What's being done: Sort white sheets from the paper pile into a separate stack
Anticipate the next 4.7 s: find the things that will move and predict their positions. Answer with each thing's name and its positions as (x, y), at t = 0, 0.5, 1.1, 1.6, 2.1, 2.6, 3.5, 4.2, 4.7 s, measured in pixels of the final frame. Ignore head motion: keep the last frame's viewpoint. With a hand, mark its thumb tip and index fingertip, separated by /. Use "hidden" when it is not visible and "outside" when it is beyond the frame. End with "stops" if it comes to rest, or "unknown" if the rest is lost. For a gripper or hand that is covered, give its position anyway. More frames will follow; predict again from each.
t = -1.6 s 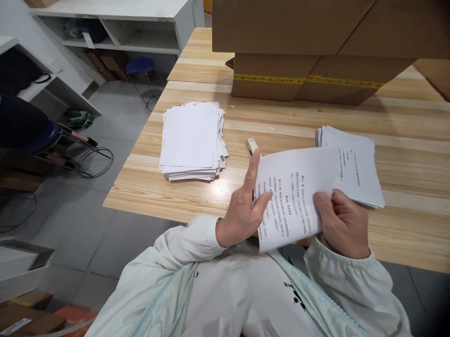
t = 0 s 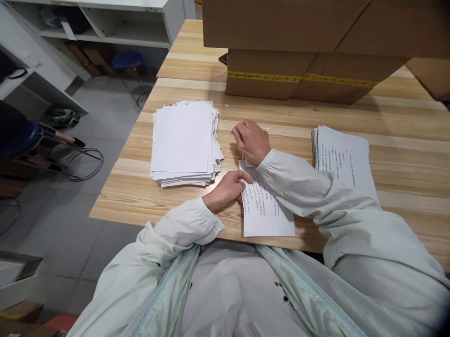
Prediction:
white sheets with printed text: (266, 204) (266, 211) (392, 151) (345, 168) stops
set of white sheets: (182, 138) (182, 138) (182, 138) (182, 138) (182, 138) (179, 138) (178, 138) (168, 135) (169, 133)
left hand: (244, 189)/(251, 183) (244, 202)/(247, 198) (234, 189)/(238, 170) (195, 173)/(195, 162) (195, 169)/(194, 160) (186, 133)/(187, 149) (188, 142)/(180, 151) (184, 139)/(184, 151) (184, 136)/(184, 150)
right hand: (235, 130)/(234, 135) (253, 127)/(251, 120) (419, 170)/(418, 196) (276, 174)/(272, 169) (211, 164)/(210, 167) (192, 147)/(193, 146) (191, 150)/(186, 143) (185, 145)/(184, 146) (183, 148)/(183, 146)

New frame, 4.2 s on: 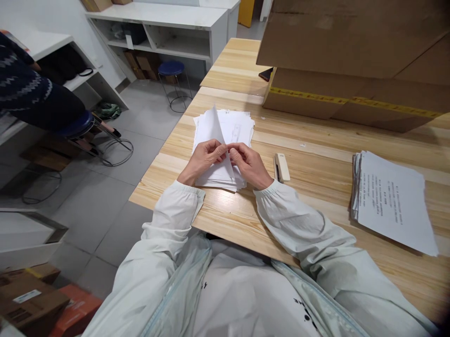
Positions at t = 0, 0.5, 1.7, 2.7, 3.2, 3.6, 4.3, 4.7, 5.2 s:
set of white sheets: (214, 139) (215, 136) (218, 136) (221, 137) (224, 138) (266, 166) (311, 200) (332, 206) (328, 208)
left hand: (232, 144)/(223, 155) (230, 141)/(223, 154) (228, 150)/(228, 151) (228, 145)/(227, 150) (234, 165)/(239, 162) (195, 151)/(204, 141) (260, 177)/(268, 175) (301, 208)/(294, 211) (310, 199)/(292, 190)
right hand: (229, 150)/(224, 150) (228, 152)/(223, 149) (243, 157)/(244, 147) (239, 149)/(235, 143) (223, 138)/(230, 150) (273, 176)/(276, 174) unknown

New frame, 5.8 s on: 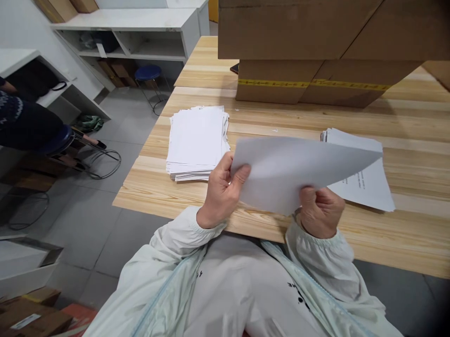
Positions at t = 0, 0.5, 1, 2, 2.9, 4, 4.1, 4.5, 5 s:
set of white sheets: (290, 171) (281, 207) (280, 201) (275, 209) hidden (355, 166) stops
left hand: (252, 165)/(250, 155) (255, 204)/(261, 203) (254, 198)/(261, 196) (248, 204)/(255, 202) (232, 175)/(234, 173) (202, 154)/(200, 157) (202, 150)/(201, 155) (207, 147)/(196, 148) (192, 144)/(186, 126)
right hand: (302, 186)/(299, 198) (299, 197)/(308, 217) (302, 190)/(308, 202) (264, 129)/(262, 117) unknown

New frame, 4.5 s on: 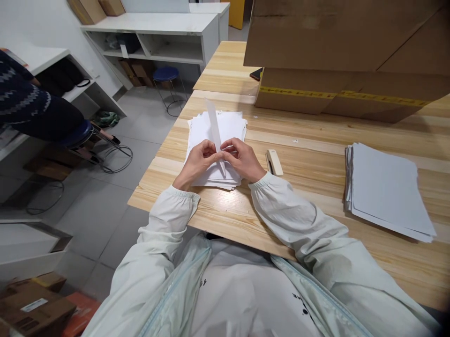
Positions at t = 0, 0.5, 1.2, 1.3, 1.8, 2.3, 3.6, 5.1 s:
set of white sheets: (212, 139) (214, 139) (212, 137) (211, 137) (214, 139) (218, 139) (268, 189) (317, 200)
left hand: (227, 154)/(215, 154) (211, 149)/(206, 130) (226, 152)/(220, 153) (225, 153)/(220, 154) (211, 142)/(209, 136) (214, 147)/(212, 142) (290, 208)/(272, 193) (290, 188)/(283, 181)
right hand: (219, 152)/(221, 150) (228, 146)/(235, 144) (220, 153)/(223, 139) (220, 153)/(224, 140) (230, 139)/(231, 128) (227, 148)/(238, 121) (270, 220)/(277, 189) (308, 204)/(310, 201)

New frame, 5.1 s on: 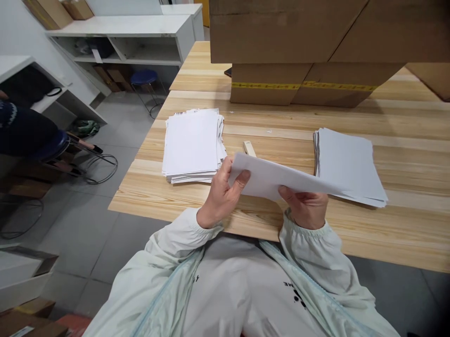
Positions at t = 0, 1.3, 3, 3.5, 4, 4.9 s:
set of white sheets: (278, 180) (281, 200) hidden (344, 166) stops
left hand: (251, 171)/(249, 167) (259, 200)/(264, 191) (250, 193)/(251, 172) (203, 170)/(202, 161) (208, 168)/(206, 161) (207, 141)/(199, 154)
right hand: (277, 186)/(279, 184) (299, 197)/(304, 211) unknown

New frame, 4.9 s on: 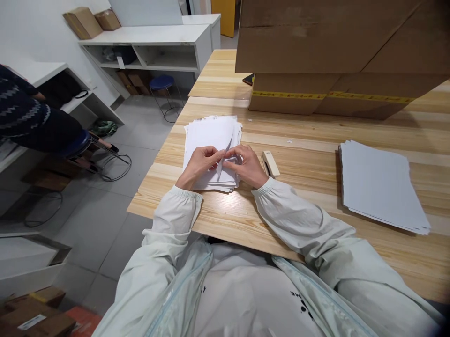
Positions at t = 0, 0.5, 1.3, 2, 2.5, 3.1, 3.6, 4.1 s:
set of white sheets: (210, 144) (209, 145) (210, 148) (242, 151) (337, 235) (293, 203) (313, 234) (305, 221)
left hand: (229, 150)/(220, 161) (224, 156)/(219, 161) (209, 157)/(198, 159) (188, 152)/(189, 143) (281, 216)/(292, 207) (277, 198)/(272, 186) (283, 219)/(277, 190) (289, 216)/(289, 211)
right hand: (224, 163)/(225, 161) (231, 155)/(229, 154) (238, 158)/(226, 156) (260, 166)/(260, 165) (325, 224)/(322, 204) (301, 207)/(301, 195) (333, 210)/(331, 223) (321, 200)/(322, 212)

